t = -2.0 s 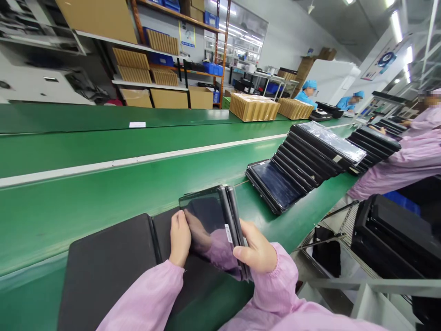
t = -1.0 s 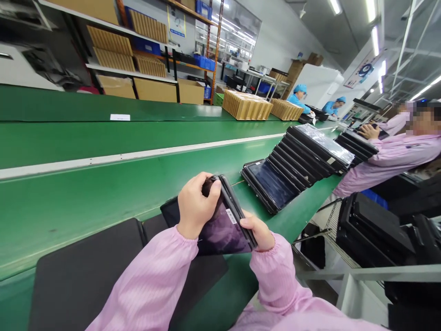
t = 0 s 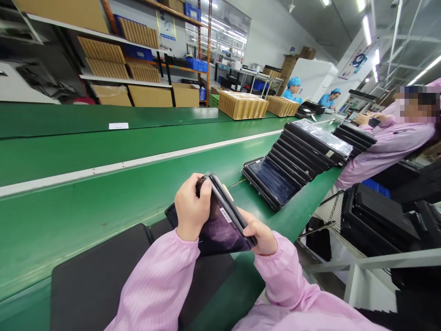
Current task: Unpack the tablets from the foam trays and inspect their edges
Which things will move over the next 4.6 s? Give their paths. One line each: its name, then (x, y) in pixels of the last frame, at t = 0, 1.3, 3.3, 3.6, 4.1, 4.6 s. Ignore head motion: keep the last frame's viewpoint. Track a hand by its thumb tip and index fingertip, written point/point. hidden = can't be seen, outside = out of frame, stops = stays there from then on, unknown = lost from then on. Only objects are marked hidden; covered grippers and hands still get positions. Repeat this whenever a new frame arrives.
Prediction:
pair of dark tablets in plastic film: (218, 219) (213, 220) (199, 261) (175, 230) stops
left hand: (206, 180)/(207, 187) (201, 183)/(203, 174) unknown
right hand: (241, 233)/(212, 211) (230, 231)/(199, 210) (206, 283)/(190, 224) (197, 280)/(190, 260) (204, 289)/(198, 264) (208, 300)/(201, 274)

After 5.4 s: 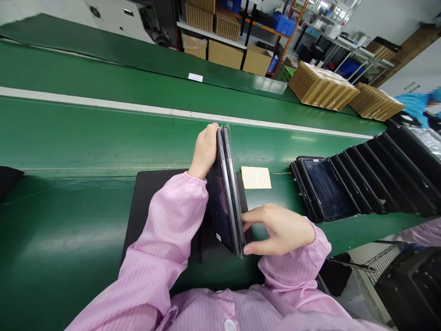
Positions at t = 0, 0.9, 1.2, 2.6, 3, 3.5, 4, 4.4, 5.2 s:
pair of dark tablets in plastic film: (226, 193) (232, 197) (233, 199) (234, 195) (232, 195) (234, 197) stops
left hand: (214, 120)/(215, 139) (217, 125)/(224, 140) (219, 125)/(227, 141) (223, 125)/(220, 142) (216, 129)/(215, 143) (218, 132)/(218, 145) (214, 130)/(217, 144) (217, 130)/(218, 143) (216, 130)/(222, 143)
right hand: (240, 256)/(241, 242) (247, 240)/(252, 246) (241, 241)/(255, 245) (248, 219)/(267, 227) (245, 205)/(246, 223) (249, 209)/(244, 228) (251, 205)/(235, 217) (249, 211)/(241, 222) (244, 176)/(262, 190)

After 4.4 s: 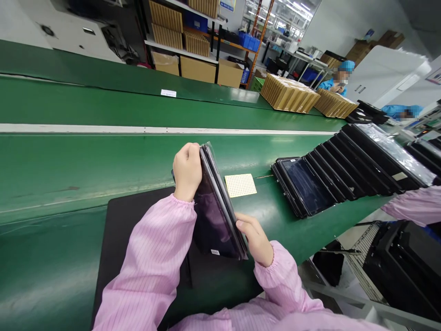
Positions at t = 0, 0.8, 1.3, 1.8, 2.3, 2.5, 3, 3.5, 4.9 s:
pair of dark tablets in plastic film: (216, 206) (218, 207) (222, 223) (220, 232) (219, 235) (217, 236) (213, 243) (213, 242) (231, 247)
left hand: (192, 145)/(195, 158) (192, 145)/(199, 157) (203, 147)/(211, 162) (209, 151)/(216, 165) (209, 151)/(216, 166) (207, 149)/(213, 167) (208, 151)/(213, 171) (205, 148)/(212, 169) (231, 217)/(242, 182)
right hand: (234, 220)/(227, 233) (223, 187)/(243, 198) (226, 210)/(225, 216) (226, 217)/(218, 222) (226, 216)/(218, 223) (224, 216)/(216, 223) (218, 229)/(213, 231) (216, 221)/(210, 220) (234, 217)/(230, 175)

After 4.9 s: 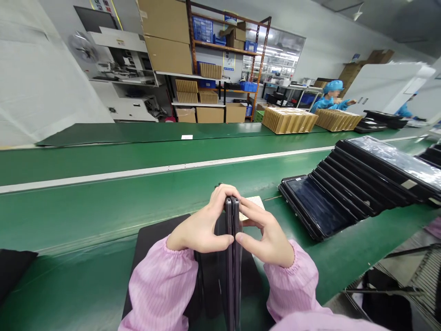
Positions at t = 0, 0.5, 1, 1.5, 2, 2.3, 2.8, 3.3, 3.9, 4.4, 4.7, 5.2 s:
pair of dark tablets in plastic film: (232, 261) (235, 261) (233, 258) (233, 259) (235, 264) (236, 264) (239, 252) (213, 219) (213, 236) (216, 232) stops
left hand: (232, 234)/(238, 203) (234, 223)/(240, 207) (233, 223)/(237, 201) (229, 233)/(238, 199) (230, 240)/(240, 209) (235, 224)/(241, 210) (226, 207)/(237, 175) (184, 169)/(202, 194) (185, 174)/(210, 197) (191, 172)/(210, 195) (195, 171)/(210, 195) (196, 170)/(212, 195)
right hand: (235, 235)/(227, 198) (237, 220)/(230, 201) (234, 225)/(227, 196) (234, 236)/(226, 197) (238, 224)/(231, 206) (240, 221)/(231, 208) (234, 227)/(237, 195) (217, 245)/(224, 205) (206, 307)/(210, 211) (220, 277)/(212, 210) (213, 287)/(211, 208) (218, 304)/(214, 206)

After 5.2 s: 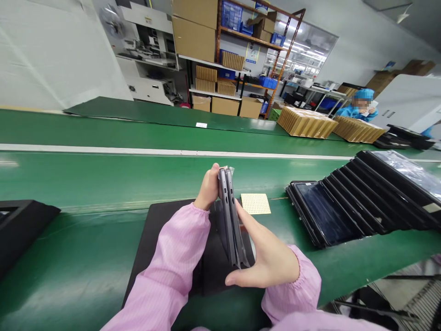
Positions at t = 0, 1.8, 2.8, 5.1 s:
pair of dark tablets in plastic film: (230, 221) (238, 205) (240, 198) (240, 197)
left hand: (216, 157)/(225, 184) (222, 163)/(218, 182) (228, 168)/(223, 169) (224, 163)/(216, 180)
right hand: (222, 286)/(230, 194) (258, 209)/(241, 191) (266, 203)/(243, 196) (265, 217)/(241, 204)

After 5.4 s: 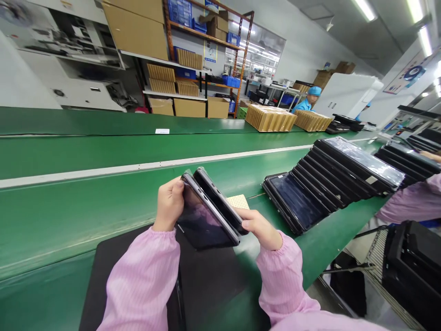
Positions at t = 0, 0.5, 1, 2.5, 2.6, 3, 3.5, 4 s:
pair of dark tablets in plastic film: (209, 210) (211, 227) (209, 250) (201, 233) (200, 233) (202, 232) (202, 232) (169, 279)
left hand: (183, 178)/(183, 195) (191, 186)/(202, 178) (192, 195)/(212, 196) (177, 171)/(182, 187) (177, 171)/(181, 186) (180, 170)/(183, 186) (182, 170)/(187, 185) (34, 184)/(135, 202)
right hand: (236, 221)/(211, 216) (225, 244)/(206, 227) (220, 267)/(203, 245) unknown

